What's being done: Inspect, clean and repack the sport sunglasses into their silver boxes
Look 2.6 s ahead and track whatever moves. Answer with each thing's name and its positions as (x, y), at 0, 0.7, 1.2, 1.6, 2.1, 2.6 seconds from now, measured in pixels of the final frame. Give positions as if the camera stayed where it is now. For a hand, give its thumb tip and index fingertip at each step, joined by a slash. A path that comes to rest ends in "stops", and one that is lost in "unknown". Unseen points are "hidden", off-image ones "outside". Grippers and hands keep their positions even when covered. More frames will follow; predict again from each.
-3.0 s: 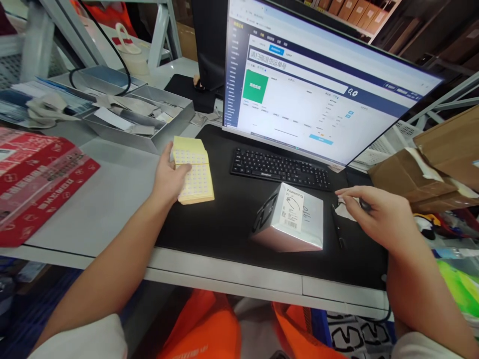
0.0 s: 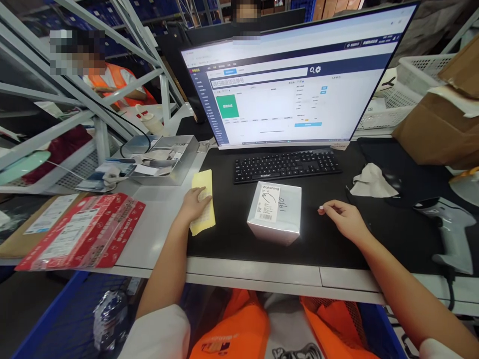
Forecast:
yellow sticker sheets: (203, 202) (205, 200) (210, 205) (216, 211) (212, 209) (213, 197)
left hand: (209, 196)/(204, 188) (214, 201)/(197, 180) (214, 218)/(205, 177) (216, 224)/(210, 179) (215, 220)/(207, 178) (209, 212)/(205, 177)
right hand: (322, 206)/(320, 211) (331, 184)/(329, 186) (225, 163)/(230, 165) (220, 200)/(225, 202) (226, 205)/(219, 204) (239, 192)/(231, 189)

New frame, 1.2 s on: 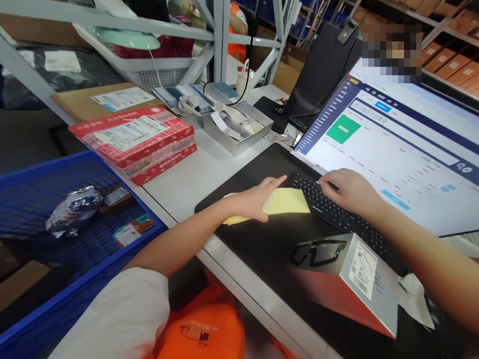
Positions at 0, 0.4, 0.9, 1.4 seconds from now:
yellow sticker sheets: (271, 203) (273, 214) (271, 210) (276, 197)
right hand: (321, 182)/(319, 185) (284, 207)/(284, 210) (287, 216)/(277, 209) (306, 213)/(298, 204)

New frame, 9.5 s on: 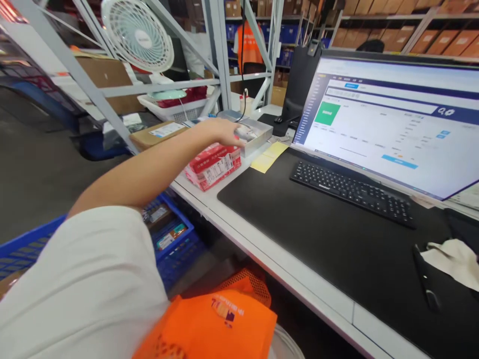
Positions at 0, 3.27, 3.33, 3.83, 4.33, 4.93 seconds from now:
red taped parcel box: (214, 164) (242, 138) (259, 143) (332, 187) (322, 185) (340, 214)
left hand: (247, 149)/(241, 128) (220, 136)/(210, 115) (234, 141)/(225, 117) (312, 185)/(300, 158) (299, 172)/(312, 177) (317, 196)/(316, 181)

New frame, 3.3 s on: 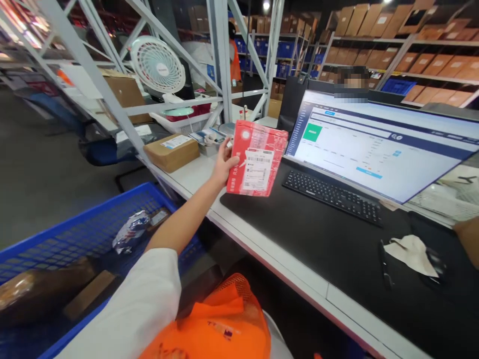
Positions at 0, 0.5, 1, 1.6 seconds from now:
red taped parcel box: (256, 160) (311, 194) (304, 192) (317, 214)
gray barcode scanner: hidden (379, 266) outside (467, 304)
left hand: (237, 160)/(229, 139) (296, 192)/(288, 171) (287, 182)/(297, 186) (299, 201)/(300, 189)

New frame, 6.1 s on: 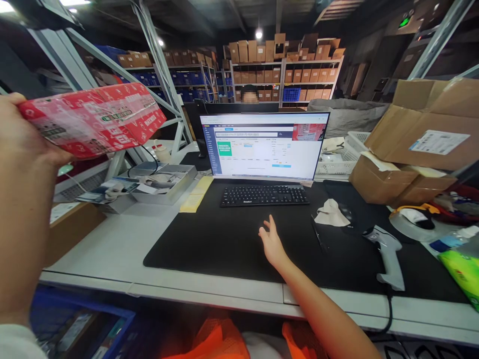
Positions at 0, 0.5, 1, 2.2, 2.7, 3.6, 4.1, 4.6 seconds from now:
red taped parcel box: (96, 120) hidden hidden (124, 137) (218, 227) (230, 226) (225, 236) (222, 232)
black utility knife: (319, 234) (319, 234) (319, 234) (319, 234) (319, 234) (319, 234) (313, 234) (280, 266)

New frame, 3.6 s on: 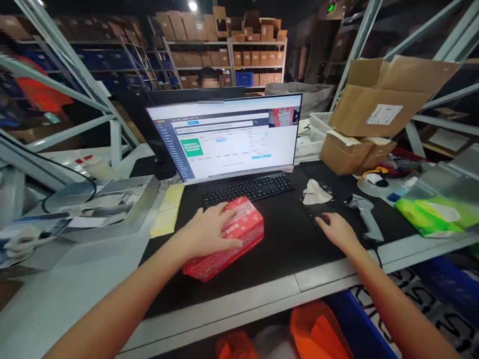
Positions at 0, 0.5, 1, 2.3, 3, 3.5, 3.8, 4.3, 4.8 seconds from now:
red taped parcel box: (228, 237) (228, 253) (222, 247) (225, 256) (227, 255) (226, 264) (214, 283) (156, 293) (232, 231)
black utility knife: (309, 213) (309, 217) (292, 261) (289, 253) (272, 251) (301, 203) (242, 215) (192, 244) (281, 247)
left hand: (241, 238)/(237, 209) (229, 280)/(258, 235) (264, 269)/(253, 230) (241, 269)/(238, 255) (237, 273)/(237, 265) (240, 285)/(241, 280) (206, 330)/(198, 309) (88, 301)/(105, 292) (193, 194)/(197, 202)
right hand: (317, 217)/(320, 216) (315, 227)/(313, 224) (299, 267)/(290, 258) (294, 254)/(285, 245) (280, 253)/(270, 244) (295, 203)/(292, 200) (249, 220)/(249, 227) (207, 251)/(194, 255) (291, 260)/(282, 258)

